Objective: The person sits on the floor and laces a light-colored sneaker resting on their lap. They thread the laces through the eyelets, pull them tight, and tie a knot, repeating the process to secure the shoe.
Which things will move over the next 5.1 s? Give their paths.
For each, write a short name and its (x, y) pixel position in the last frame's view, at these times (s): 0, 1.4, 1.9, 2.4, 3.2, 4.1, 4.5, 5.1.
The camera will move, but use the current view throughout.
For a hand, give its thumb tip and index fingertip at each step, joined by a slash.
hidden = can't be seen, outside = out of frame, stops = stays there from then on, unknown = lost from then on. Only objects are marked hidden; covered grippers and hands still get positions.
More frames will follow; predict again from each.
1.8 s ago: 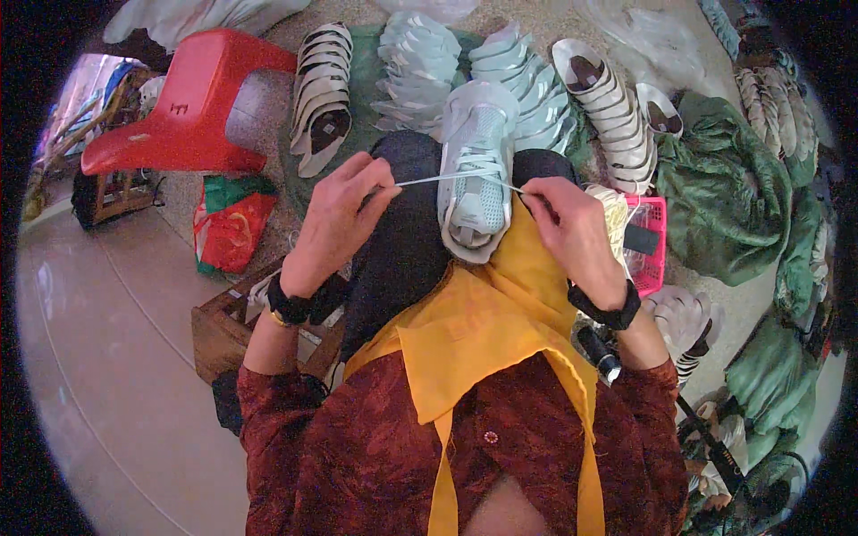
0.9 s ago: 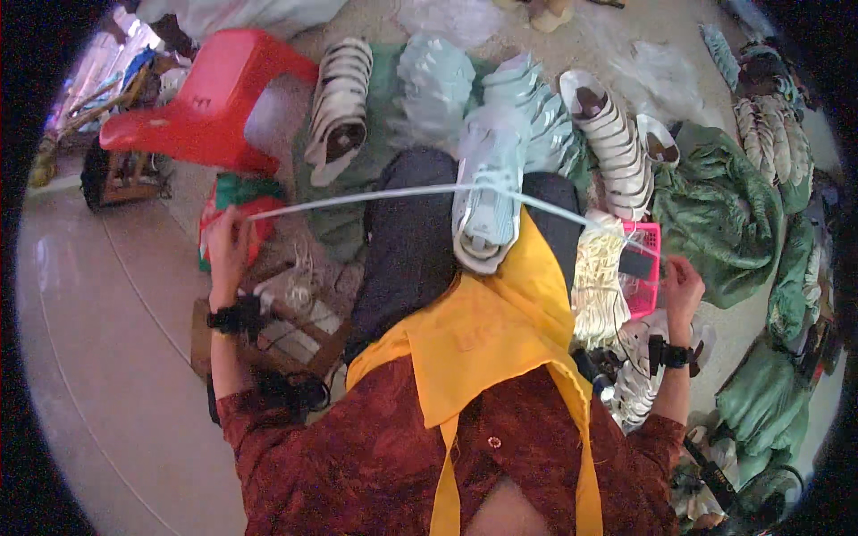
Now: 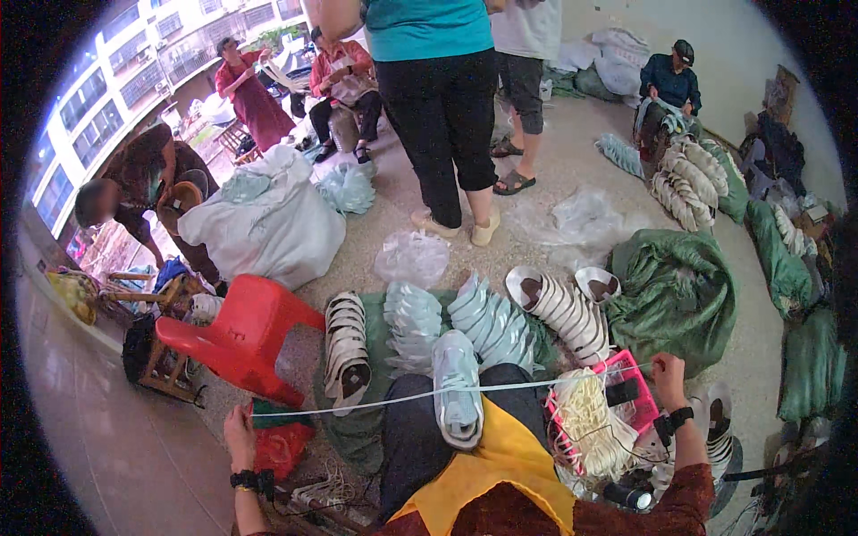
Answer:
left hand: (247, 419)/(241, 408) (422, 412)/(418, 416) (429, 405)/(428, 405) (432, 405)/(428, 405) (429, 390)/(427, 390) (440, 392)/(428, 392) (446, 398)/(437, 394) (439, 404)/(438, 391)
right hand: (657, 364)/(656, 360) (494, 392)/(489, 389) (485, 387)/(488, 385) (487, 384)/(489, 383) (483, 387)/(486, 385) (477, 394)/(482, 386) (487, 389)/(486, 377) (484, 385)/(478, 380)

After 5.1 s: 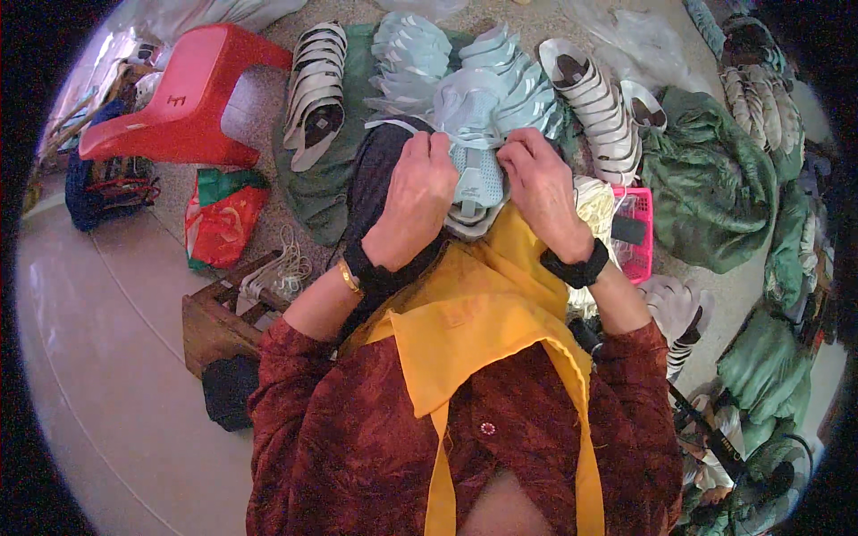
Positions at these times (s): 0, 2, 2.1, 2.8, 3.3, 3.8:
light blue shoelace: (473, 141) (481, 140) (487, 136) (471, 161) (468, 163) (479, 166)
left hand: (439, 170)/(442, 152) (485, 169)/(474, 159) (487, 172)/(477, 162) (264, 186)/(261, 189) (198, 225)/(198, 220) (306, 203)/(298, 196)
right hand: (511, 160)/(505, 151) (509, 138)/(503, 150) (533, 129)/(521, 136) (677, 238)/(673, 243) (678, 235)/(674, 239) (606, 187)/(607, 180)

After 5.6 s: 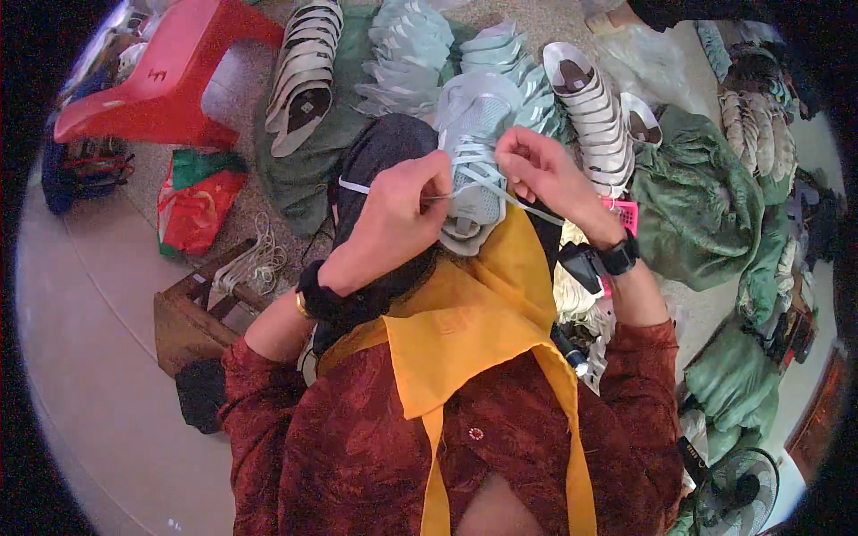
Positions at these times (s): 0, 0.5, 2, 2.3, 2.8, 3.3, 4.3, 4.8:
light blue shoelace: (475, 170) (475, 167) (468, 193) (471, 178) (461, 163) (467, 173) (468, 168) (468, 158)
left hand: (446, 197)/(438, 191) (450, 199)/(438, 193) (459, 205)/(461, 192) (466, 179)/(466, 168) (456, 165)/(446, 158) (429, 183)/(416, 178) (397, 179)/(390, 175) (429, 160)/(433, 156)
right hand: (500, 159)/(502, 163) (512, 170)/(513, 169) (485, 201)/(491, 181) (499, 191)/(510, 177) (482, 197)/(482, 186) (622, 284)/(628, 278) (516, 208)/(517, 194) (498, 175)/(503, 164)

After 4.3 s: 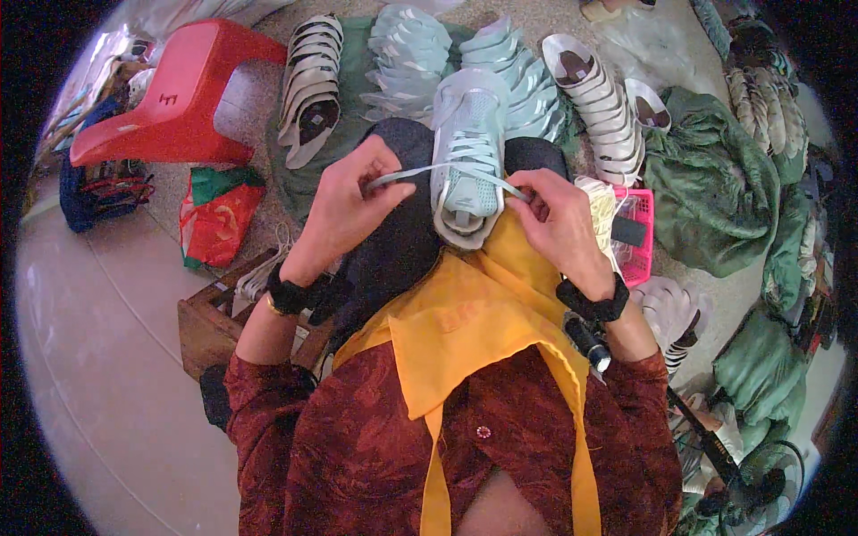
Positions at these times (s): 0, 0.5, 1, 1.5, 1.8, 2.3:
left hand: (395, 179)/(388, 175) (417, 156)/(418, 152) (364, 187)/(359, 185) (383, 185)/(375, 180) (386, 162)/(377, 160) (433, 90)/(430, 77)
right hand: (516, 198)/(516, 185) (495, 167)/(498, 156) (516, 200)/(519, 186) (519, 201)/(521, 193) (519, 208)/(520, 203) (533, 210)/(530, 205)

